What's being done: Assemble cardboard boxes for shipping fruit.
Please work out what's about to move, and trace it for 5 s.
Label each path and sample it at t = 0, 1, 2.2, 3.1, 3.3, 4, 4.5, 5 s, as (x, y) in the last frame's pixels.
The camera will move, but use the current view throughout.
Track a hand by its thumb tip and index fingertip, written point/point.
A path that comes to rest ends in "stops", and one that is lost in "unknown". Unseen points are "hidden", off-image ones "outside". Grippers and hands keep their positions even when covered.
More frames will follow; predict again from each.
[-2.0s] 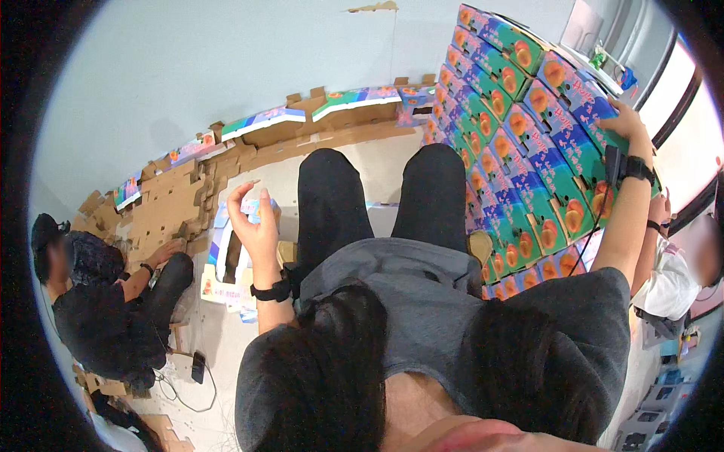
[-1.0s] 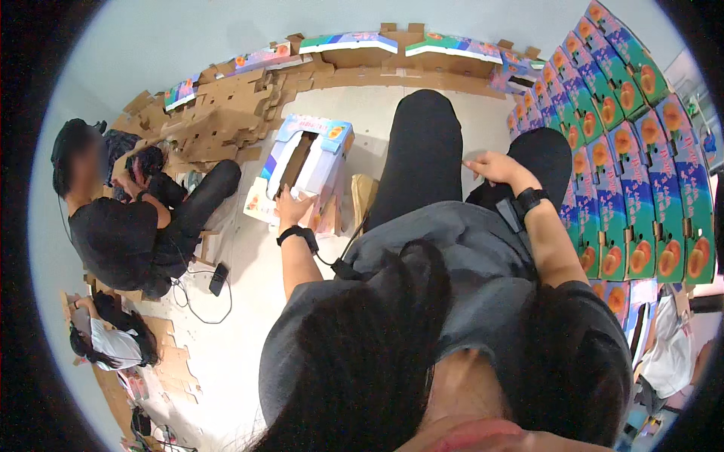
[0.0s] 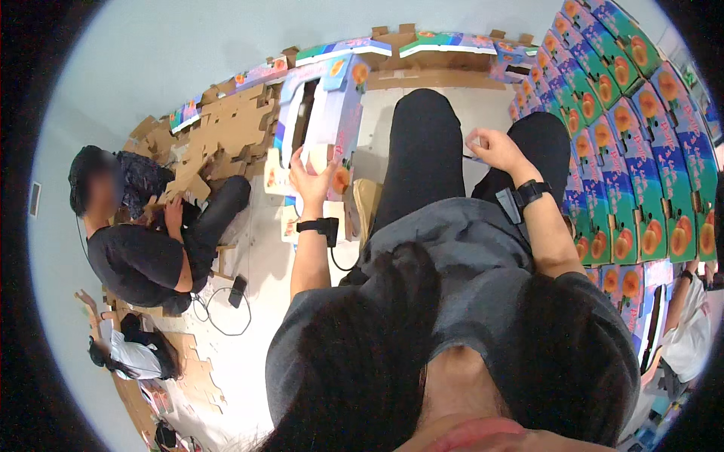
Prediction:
colorful peach-print cardboard box: (317, 122) (503, 84) (500, 93) (515, 94) (512, 98) stops
left hand: (334, 162)/(302, 150) (446, 152)/(443, 134) (485, 110)/(472, 115) (497, 161)/(484, 128) (482, 155)/(480, 123) (463, 148)/(476, 130) (486, 166)/(505, 135) (498, 169)/(486, 136)
right hand: (469, 152)/(471, 147) (541, 168)/(545, 115) (533, 106)/(542, 121) (540, 133)/(543, 129) (530, 141)/(537, 130) (547, 151)/(542, 135) (545, 145)/(537, 128) (542, 151)/(538, 132)

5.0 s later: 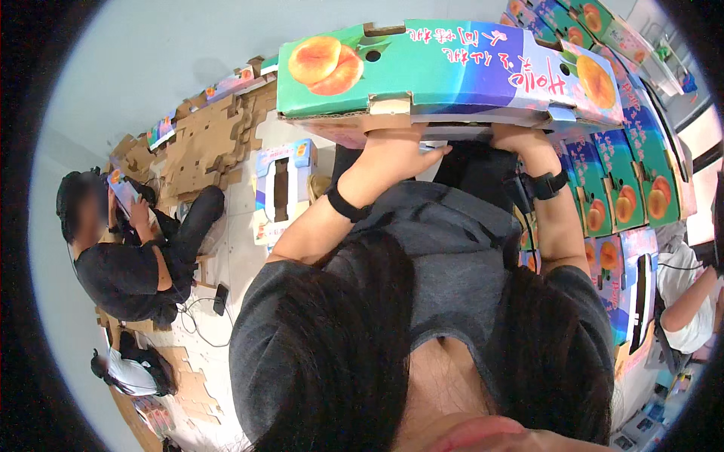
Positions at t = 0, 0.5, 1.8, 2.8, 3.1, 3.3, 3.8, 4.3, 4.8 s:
colorful peach-print cardboard box: (450, 81) (448, 77) (444, 67) (443, 64) (444, 64) (444, 66) (442, 70) (442, 73) (440, 63)
left hand: (442, 150)/(427, 119) (434, 145)/(413, 110) (394, 127)/(405, 105) (393, 120)/(392, 113) (391, 120)/(394, 107) (391, 119)/(398, 107) (389, 121)/(395, 106) (390, 117)/(393, 113) (397, 130)/(398, 110)
right hand: (494, 129)/(489, 111) (492, 121)/(485, 101) (484, 128)/(474, 111) (482, 122)/(471, 107) (482, 123)/(471, 106) (476, 116)/(467, 101) (462, 100)/(464, 88) (462, 103)/(464, 94) (479, 124)/(470, 102)

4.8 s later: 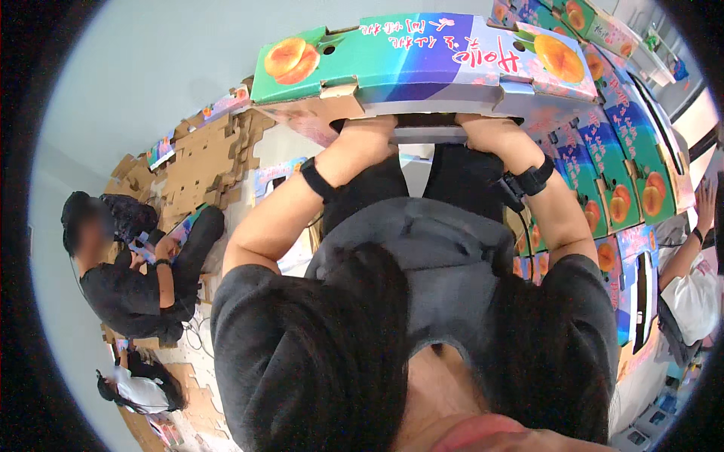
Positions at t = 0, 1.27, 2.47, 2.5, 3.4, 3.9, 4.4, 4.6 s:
colorful peach-print cardboard box: (425, 77) (415, 53) (412, 64) (413, 63) (420, 73) (423, 72) (427, 74) (419, 74)
left hand: (387, 146)/(387, 127) (371, 117)/(368, 95) (243, 151)/(247, 101) (254, 145)/(240, 96) (354, 122)/(327, 66) (364, 127)/(319, 40) (362, 119)/(296, 50) (365, 114)/(300, 53)
right hand: (467, 135)/(457, 114) (464, 104)/(441, 61) (438, 116)/(444, 73) (436, 119)/(445, 74) (493, 93)/(454, 96) (546, 106)/(492, 42) (527, 97)/(500, 52) (531, 91)/(485, 50)

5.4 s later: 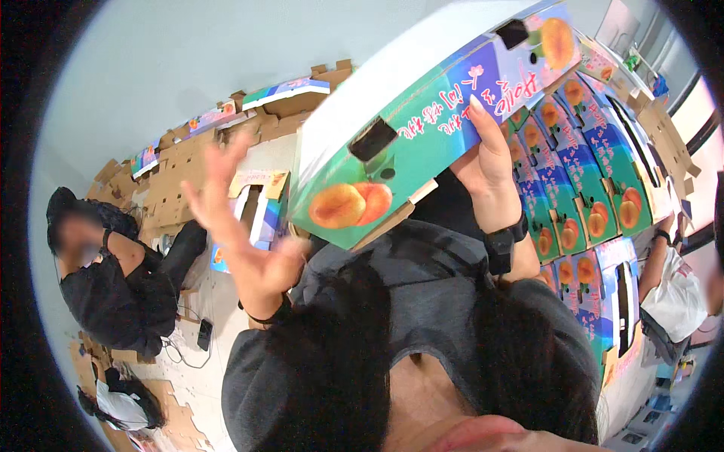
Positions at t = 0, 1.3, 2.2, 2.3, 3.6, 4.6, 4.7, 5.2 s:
colorful peach-print cardboard box: (430, 122) (651, 100) (608, 147) stops
left hand: (331, 220)/(248, 140) (263, 177)/(269, 178) (256, 174)/(246, 157) (261, 171)/(247, 151) (288, 178)/(313, 144) (300, 191)/(310, 138) (284, 181)/(342, 146) (212, 177)/(276, 150)
right hand: (470, 99)/(450, 80) (660, 122)/(666, 86) (427, 170)/(427, 157) (410, 170)/(415, 163) (364, 179)/(330, 181) (401, 155)/(312, 212) (399, 161)/(334, 236) (396, 171)/(389, 179)

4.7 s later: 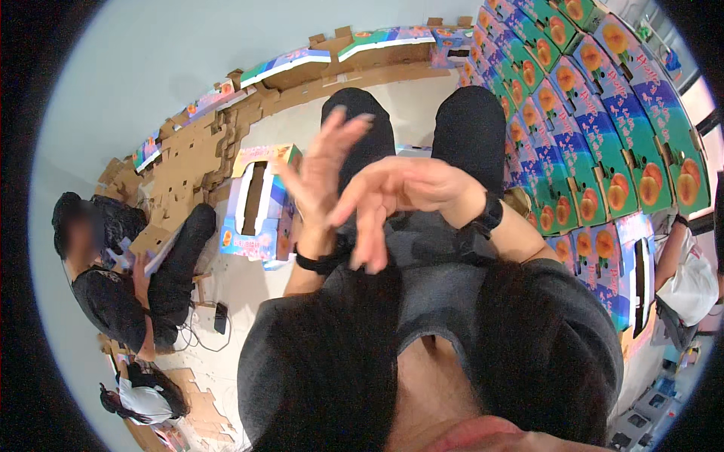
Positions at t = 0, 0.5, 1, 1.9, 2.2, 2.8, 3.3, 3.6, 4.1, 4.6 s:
colorful peach-print cardboard box: (259, 201) (259, 201) (259, 201) (264, 203) (264, 204) (258, 205) (212, 125) (315, 61) (430, 93) (419, 100)
left hand: (284, 157)/(345, 114) (207, 162)/(274, 125) (207, 190)/(207, 192) (294, 230)/(262, 224) (294, 234)/(259, 224) (281, 227)/(250, 226) (260, 188)/(208, 176) (298, 171)/(228, 137) (388, 180)/(380, 109) (431, 151)/(426, 124)
right hand: (409, 127)/(340, 216) (406, 137)/(398, 146) (389, 155)/(392, 170) (389, 156)/(394, 174) (388, 156)/(392, 174) (387, 157)/(392, 175) (395, 157)/(413, 162) (450, 154)/(478, 157) (460, 133)/(477, 112) (457, 140)/(475, 118)

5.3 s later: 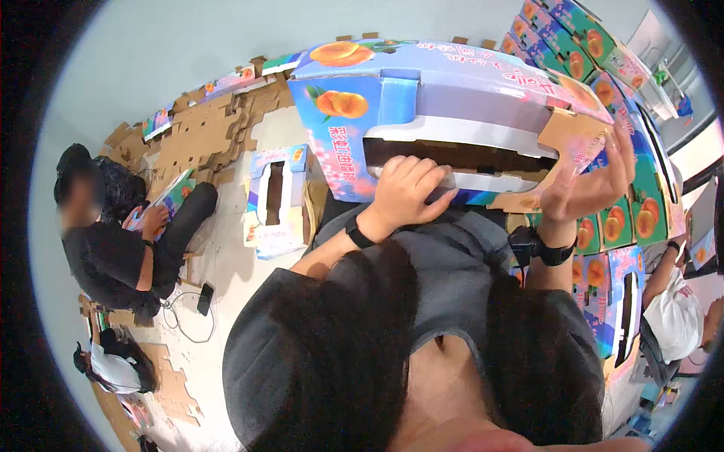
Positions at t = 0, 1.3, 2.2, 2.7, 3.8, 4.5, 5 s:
colorful peach-print cardboard box: (452, 130) (453, 131) (453, 122) (453, 123) (457, 116) (464, 89) (465, 86)
left hand: (451, 191)/(446, 168) (446, 189)/(442, 177) (450, 170)/(443, 161) (455, 177)/(445, 169) (452, 178)/(454, 156) (475, 134)/(453, 116) (470, 116)/(449, 106)
right hand: (555, 162)/(601, 132) (503, 151)/(538, 122) (473, 182)/(469, 168) (576, 143)/(533, 102) (571, 140)/(525, 106) (480, 164)/(488, 113) (484, 156)/(482, 103)

